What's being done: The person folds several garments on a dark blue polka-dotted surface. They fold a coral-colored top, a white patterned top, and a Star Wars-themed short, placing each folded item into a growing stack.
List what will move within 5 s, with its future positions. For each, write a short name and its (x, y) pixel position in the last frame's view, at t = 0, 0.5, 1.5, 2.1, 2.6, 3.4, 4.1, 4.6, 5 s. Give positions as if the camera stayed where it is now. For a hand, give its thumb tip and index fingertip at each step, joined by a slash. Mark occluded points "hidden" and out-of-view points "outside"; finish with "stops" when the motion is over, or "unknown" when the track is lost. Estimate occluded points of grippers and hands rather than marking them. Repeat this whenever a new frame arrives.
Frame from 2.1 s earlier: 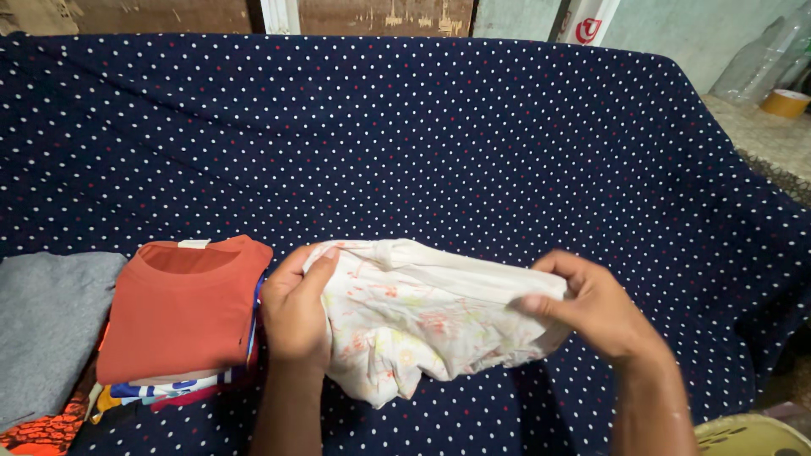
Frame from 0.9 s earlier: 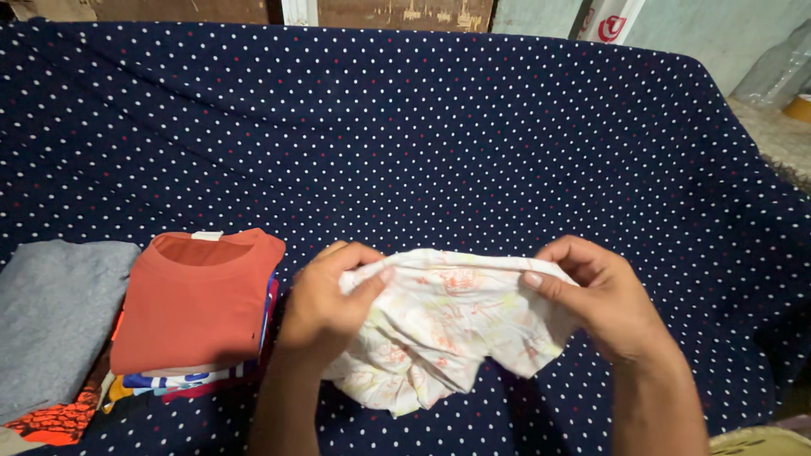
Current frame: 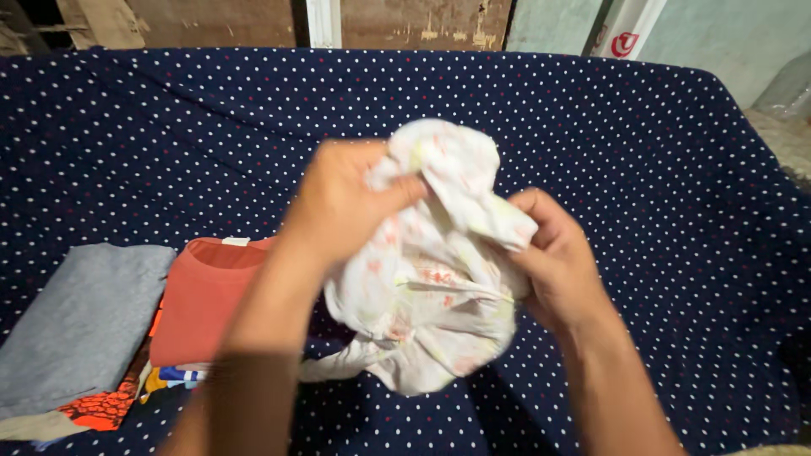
white floral patterned top: (428, 266) (437, 265) (462, 339) (471, 344) (465, 343) (471, 361) (466, 340) stops
left hand: (420, 188)/(425, 177) (337, 101)/(342, 89) (328, 441)/(359, 427) (352, 330)/(364, 342) (337, 377)/(325, 332) (378, 324)/(356, 292) (373, 270)/(357, 254) (342, 389)/(296, 393) (321, 384)/(310, 381)
right hand: (494, 250)/(494, 223) (571, 229)/(583, 215) (640, 403)/(607, 399) (610, 358)/(605, 360) (607, 358)/(608, 327) (569, 327)/(571, 296) (555, 257)/(563, 248) (580, 359)/(595, 336) (600, 375)/(619, 371)

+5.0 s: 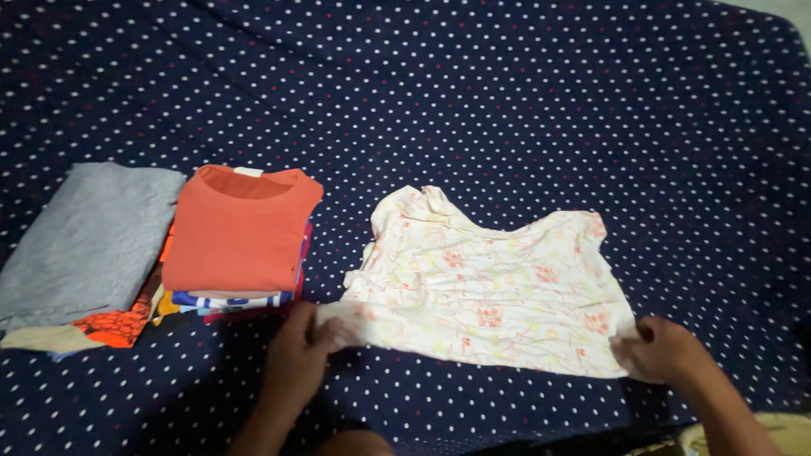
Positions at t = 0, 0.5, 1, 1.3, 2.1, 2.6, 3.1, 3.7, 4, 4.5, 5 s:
white floral patterned top: (488, 298) (489, 305) (486, 294) (490, 299) (500, 308) (491, 314) (494, 313) (486, 306) (483, 305) (484, 309) (491, 312)
left hand: (336, 323)/(325, 319) (344, 339)/(323, 348) (336, 323)/(331, 296) (336, 323)/(323, 305) (379, 269)/(363, 245) (412, 334)/(398, 283) (376, 290)/(362, 264) (368, 278)/(358, 266) (364, 289)/(361, 268) (385, 345)/(382, 298) (392, 357)/(382, 305)
right hand: (617, 345)/(636, 343) (507, 313)/(502, 284) (365, 299)/(371, 276) (387, 281)/(397, 267) (415, 275)/(418, 264) (592, 340)/(603, 332) (447, 302)/(452, 301) (422, 299)/(430, 291) (423, 306)/(420, 288) (393, 329)/(389, 298) (502, 325)/(519, 287)

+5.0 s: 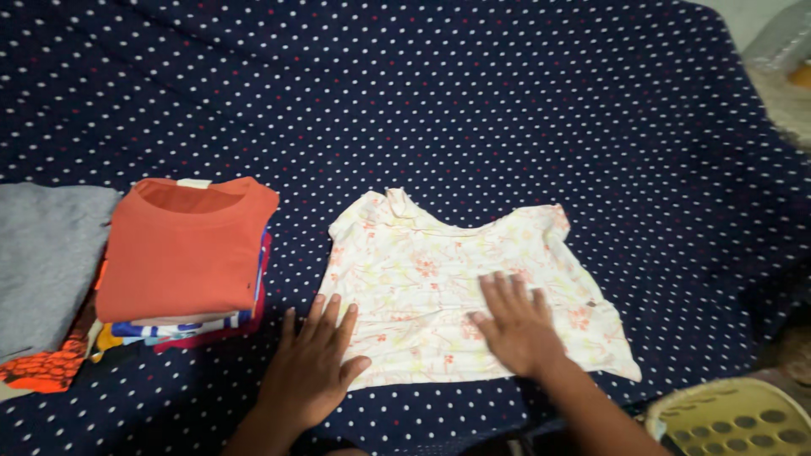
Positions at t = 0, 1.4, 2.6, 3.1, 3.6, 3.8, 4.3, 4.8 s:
white floral patterned top: (463, 304) (452, 283) (459, 290) (466, 329) (457, 324) (460, 329) (452, 329) (454, 332)
left hand: (366, 361)/(352, 307) (396, 182)/(387, 188) (367, 155)/(365, 155) (348, 280)/(355, 285) (308, 365)/(343, 350) (338, 282)/(341, 262) (308, 247)/(296, 259) (325, 258)/(313, 260)
right hand: (474, 316)/(488, 276) (422, 165)/(416, 169) (536, 230)/(543, 222) (626, 287)/(616, 275) (596, 325)/(583, 322) (590, 321)/(576, 309) (599, 331)/(586, 315) (582, 267)/(594, 279)

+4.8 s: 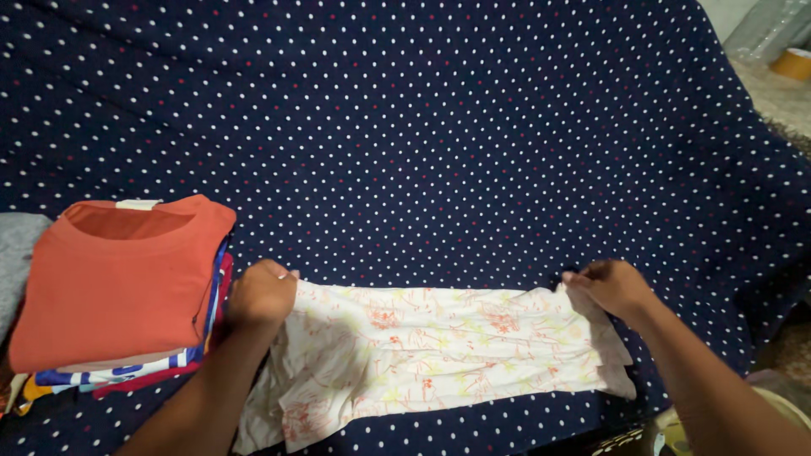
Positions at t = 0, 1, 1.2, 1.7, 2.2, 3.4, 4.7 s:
left hand: (296, 275)/(283, 277) (348, 417)/(349, 347) (306, 430)/(313, 385) (284, 410)/(285, 404) (297, 437)/(302, 369) (330, 373)/(331, 329) (311, 326)/(291, 298)
right hand: (570, 273)/(583, 285) (387, 373)/(377, 359) (390, 378)/(377, 363) (384, 372)/(371, 361) (379, 340)/(373, 337) (373, 357)/(375, 344) (393, 335)/(397, 304)

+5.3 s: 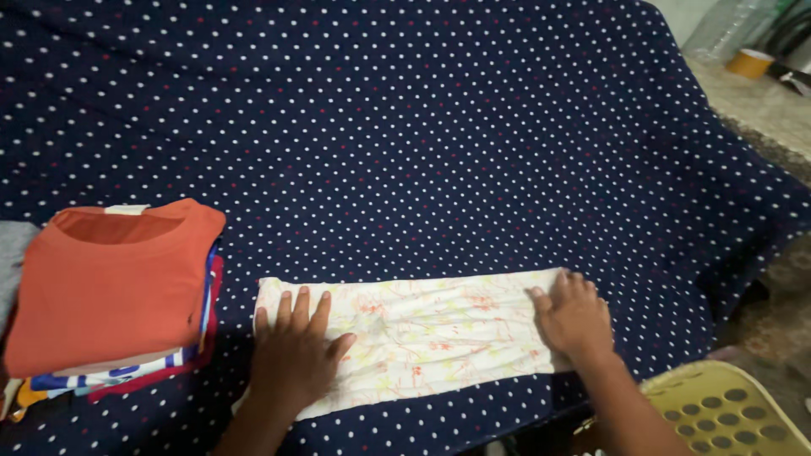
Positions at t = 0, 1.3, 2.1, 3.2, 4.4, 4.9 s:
white floral patterned top: (424, 337) (389, 336) (347, 339) (360, 348) (363, 336) (408, 338)
left hand: (353, 337)/(328, 290) (456, 261)/(470, 276) (401, 290)/(379, 265) (334, 296)/(312, 279) (259, 327)/(266, 344) (308, 277)/(315, 276)
right hand: (539, 293)/(567, 272) (523, 283)/(525, 263) (439, 328)/(439, 300) (357, 339)/(369, 294) (276, 376)/(249, 326) (339, 323)/(331, 293)

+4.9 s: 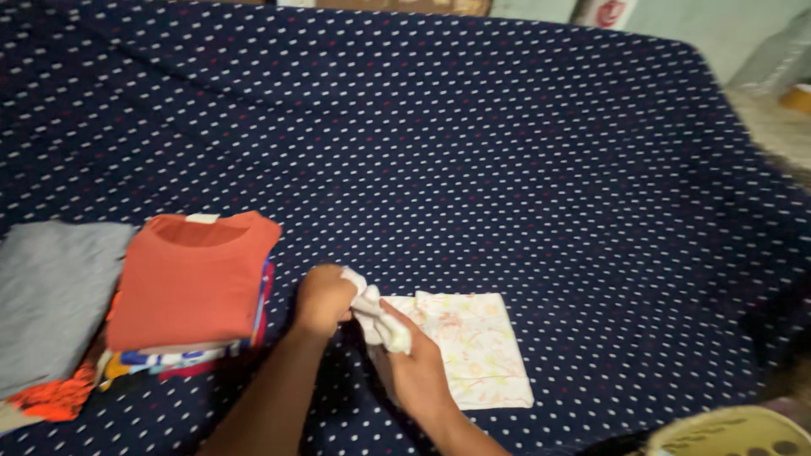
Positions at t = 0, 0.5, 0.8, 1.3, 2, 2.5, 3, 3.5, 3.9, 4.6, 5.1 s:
white floral patterned top: (444, 348) (472, 346) (479, 347) (467, 341) (471, 351) (472, 345) (465, 316) (331, 284) (155, 266) (179, 265) (200, 263)
left hand: (354, 286)/(360, 286) (505, 285)/(495, 276) (477, 282)/(463, 267) (463, 338)/(444, 300) (446, 324)/(412, 309) (458, 318)/(462, 312) (443, 286)/(448, 276) (261, 280)/(265, 253) (91, 282)/(62, 260) (170, 261)/(149, 228) (188, 257)/(164, 220)
right hand: (382, 326)/(376, 299) (512, 346)/(496, 335) (508, 359)/(509, 360) (457, 326)/(463, 297) (505, 303)/(506, 293) (487, 320)/(497, 314) (519, 320)/(458, 343) (361, 275)/(345, 266) (177, 245)/(176, 234) (175, 260)/(183, 226) (191, 253)/(206, 220)

